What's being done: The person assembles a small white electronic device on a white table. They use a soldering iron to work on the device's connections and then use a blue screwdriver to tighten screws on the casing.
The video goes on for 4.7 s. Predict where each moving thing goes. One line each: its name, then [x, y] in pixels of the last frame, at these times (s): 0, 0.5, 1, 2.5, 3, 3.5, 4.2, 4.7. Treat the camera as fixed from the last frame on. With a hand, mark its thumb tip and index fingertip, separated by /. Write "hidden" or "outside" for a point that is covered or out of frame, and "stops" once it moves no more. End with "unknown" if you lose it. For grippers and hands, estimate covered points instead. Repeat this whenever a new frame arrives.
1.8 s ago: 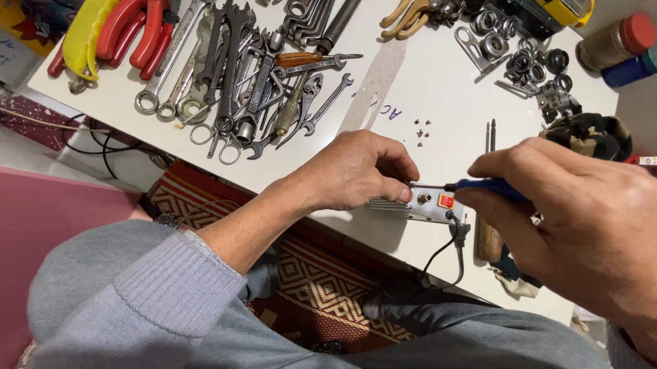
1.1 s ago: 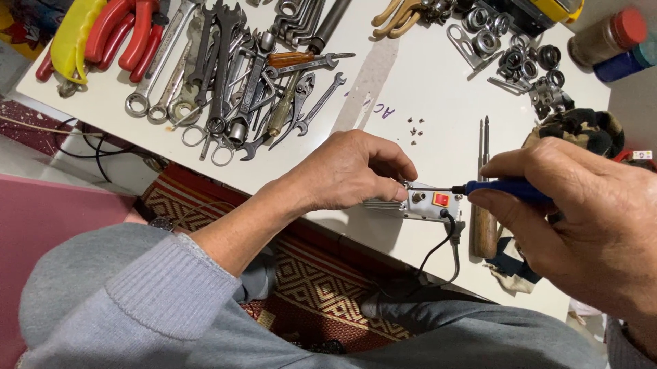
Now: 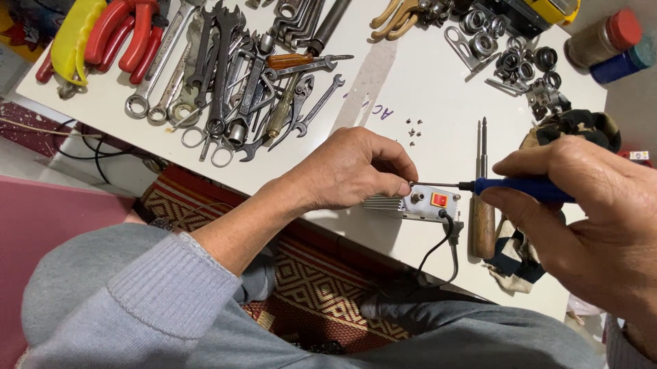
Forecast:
blue-handled screwdriver: [497, 188] [492, 189] [507, 177] [504, 189] [498, 187] [510, 188] [522, 194] [520, 190]
tiny metal screw: [412, 183] [410, 185] [415, 183] [417, 188] [413, 187] [421, 188] [427, 189] [428, 186]
left hand: [407, 191]/[414, 184] [405, 192]/[411, 187] [408, 193]/[419, 182] [400, 220]/[403, 188] [397, 222]/[403, 189] [402, 234]/[419, 185] [400, 250]/[448, 182] [391, 238]/[455, 185]
right hand: [487, 193]/[505, 169] [480, 201]/[494, 185] [504, 181]/[525, 153] [500, 190]/[520, 168] [491, 189]/[513, 171] [505, 189]/[527, 171] [519, 197]/[545, 178] [520, 195]/[544, 175]

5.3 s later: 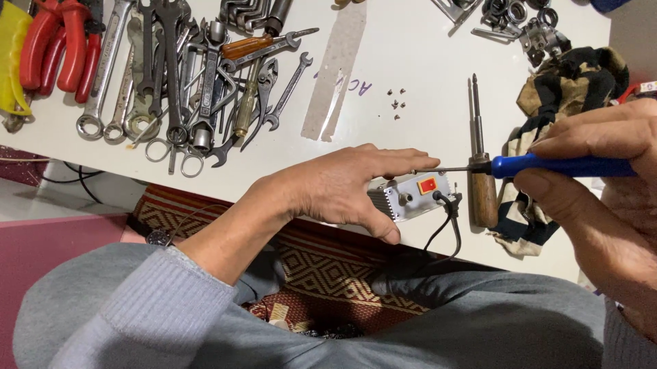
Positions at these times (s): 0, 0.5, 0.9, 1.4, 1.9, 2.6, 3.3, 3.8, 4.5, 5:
small white electronic device with red switch and cord: [413, 194] [413, 198] [410, 188] [412, 190] [413, 187] [415, 186] [411, 179] stops
blue-handled screwdriver: [524, 166] [523, 179] [525, 192] [517, 205] [508, 221] [507, 221] [526, 219] [516, 216] [499, 219] [490, 218]
tiny metal screw: [414, 171] [414, 183] [416, 194] [411, 204] [411, 216] [410, 213] [429, 212] [425, 211] [422, 213] [419, 212]
left hand: [394, 246]/[437, 160] [397, 252]/[450, 159] [403, 248]/[425, 152] [405, 252]/[419, 155] [412, 248]/[416, 154] [414, 239]/[417, 150] [406, 226]/[414, 143] stops
right hand: [526, 170]/[553, 141] [529, 185]/[553, 154] [532, 197]/[555, 171] [520, 211]/[545, 187] [507, 231]/[528, 207] [508, 231]/[529, 204] [526, 225]/[549, 203] [514, 223]/[531, 196] [493, 230]/[509, 201] [484, 228]/[496, 200]

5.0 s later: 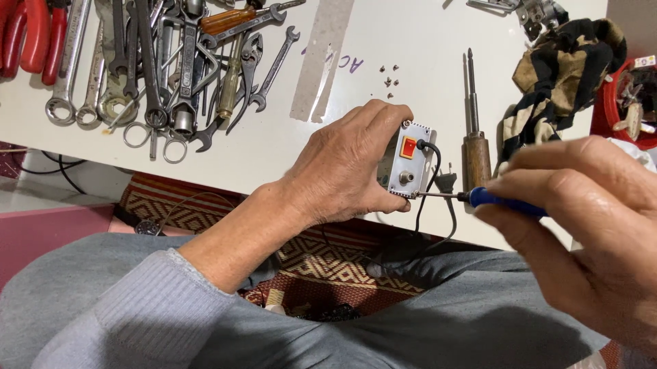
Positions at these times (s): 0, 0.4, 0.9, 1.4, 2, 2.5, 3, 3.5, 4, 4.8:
right hand: [484, 210]/[498, 180] [475, 207]/[486, 186] [472, 203]/[486, 184] [471, 200]/[475, 178] [468, 205]/[482, 176] [483, 209]/[487, 182] [498, 202]/[509, 171] [499, 217]/[488, 200] [475, 206]/[491, 185] [500, 209]/[513, 175]

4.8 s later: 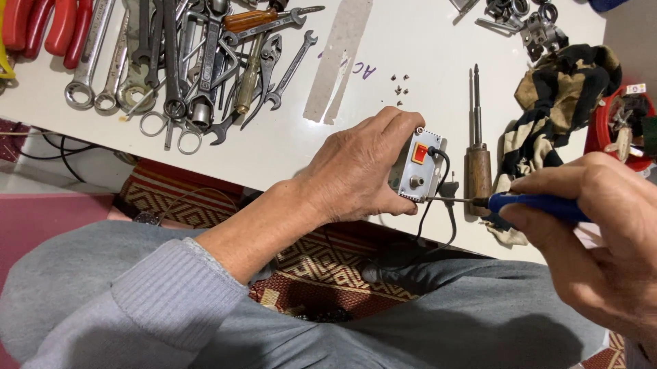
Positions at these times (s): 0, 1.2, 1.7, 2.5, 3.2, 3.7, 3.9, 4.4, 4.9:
blue-handled screwdriver: [510, 204] [506, 203] [580, 162] [586, 113] [571, 115] [566, 116] [564, 115] [602, 102] [614, 112]
left hand: [408, 218]/[417, 129] [409, 213]/[419, 127] [414, 213]/[429, 110] [422, 68]/[417, 75] [403, 75]/[396, 77] [391, 69]/[399, 76] [389, 70]/[399, 76] [497, 61]/[492, 51] [497, 62]/[496, 56]
right hand: [508, 214]/[521, 182] [500, 203]/[518, 195] [584, 162]/[590, 139] [584, 115]/[602, 101] [566, 120]/[578, 110] [564, 121]/[573, 109] [562, 119]/[571, 109] [604, 107]/[621, 93] [620, 116]/[636, 102]

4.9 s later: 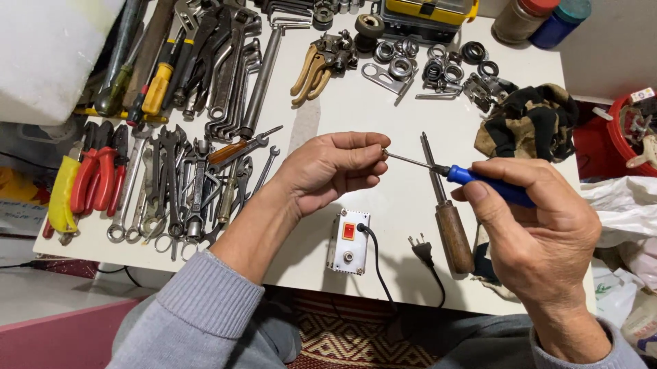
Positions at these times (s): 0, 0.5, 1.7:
right hand: [472, 181]/[480, 167] [461, 180]/[468, 167] [459, 177]/[471, 160]

